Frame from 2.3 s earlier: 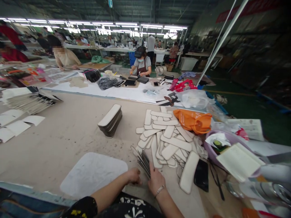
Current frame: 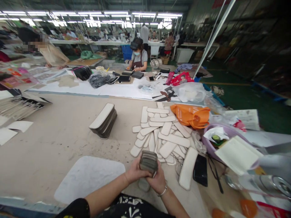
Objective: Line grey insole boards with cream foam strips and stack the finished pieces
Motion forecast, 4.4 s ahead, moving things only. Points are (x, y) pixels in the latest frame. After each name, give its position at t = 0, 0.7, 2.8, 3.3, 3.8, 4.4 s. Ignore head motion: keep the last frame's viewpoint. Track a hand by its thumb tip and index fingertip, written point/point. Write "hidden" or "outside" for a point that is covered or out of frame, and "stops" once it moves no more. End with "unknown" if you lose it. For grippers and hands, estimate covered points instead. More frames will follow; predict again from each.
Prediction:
stack of cream-lined grey insole boards: (148, 163) (138, 152) (139, 176) (143, 176) (143, 181) (138, 173)
right hand: (146, 171)/(151, 157) (162, 165)/(148, 157) (141, 174)/(143, 164) (145, 191)/(142, 168) (145, 192)/(140, 172) (147, 183)/(143, 169)

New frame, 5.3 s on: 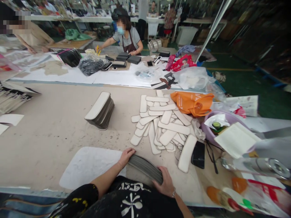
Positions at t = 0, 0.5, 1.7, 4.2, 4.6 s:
stack of cream-lined grey insole boards: (145, 168) (143, 172) hidden (113, 118) (113, 118)
bunch of cream foam-lined strips: (187, 153) (187, 153) (187, 153) (187, 146) (170, 133)
bunch of cream foam-lined strips: hidden hidden hidden (143, 124) (150, 124)
left hand: (134, 151)/(136, 153) (131, 154)/(133, 152) (110, 144)/(118, 147) (143, 120)/(139, 115) (151, 127)/(145, 124)

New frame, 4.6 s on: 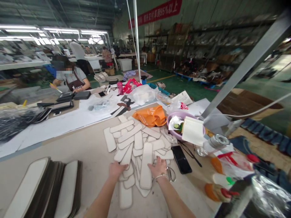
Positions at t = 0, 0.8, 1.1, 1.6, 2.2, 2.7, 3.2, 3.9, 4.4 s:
bunch of cream foam-lined strips: (146, 165) (138, 175) (134, 199) (116, 217) outside outside outside outside outside
bunch of cream foam-lined strips: (126, 160) (126, 175) (117, 199) outside outside outside outside outside outside
left hand: (128, 165)/(120, 164) (130, 178)/(131, 176) outside/(124, 213) outside outside outside outside outside outside
right hand: (151, 164)/(157, 157) (141, 179)/(149, 166) (138, 210)/(138, 201) (126, 208)/(127, 201) (110, 213)/(113, 201) outside outside/(141, 205) outside/(126, 217) (137, 214)/(141, 196)

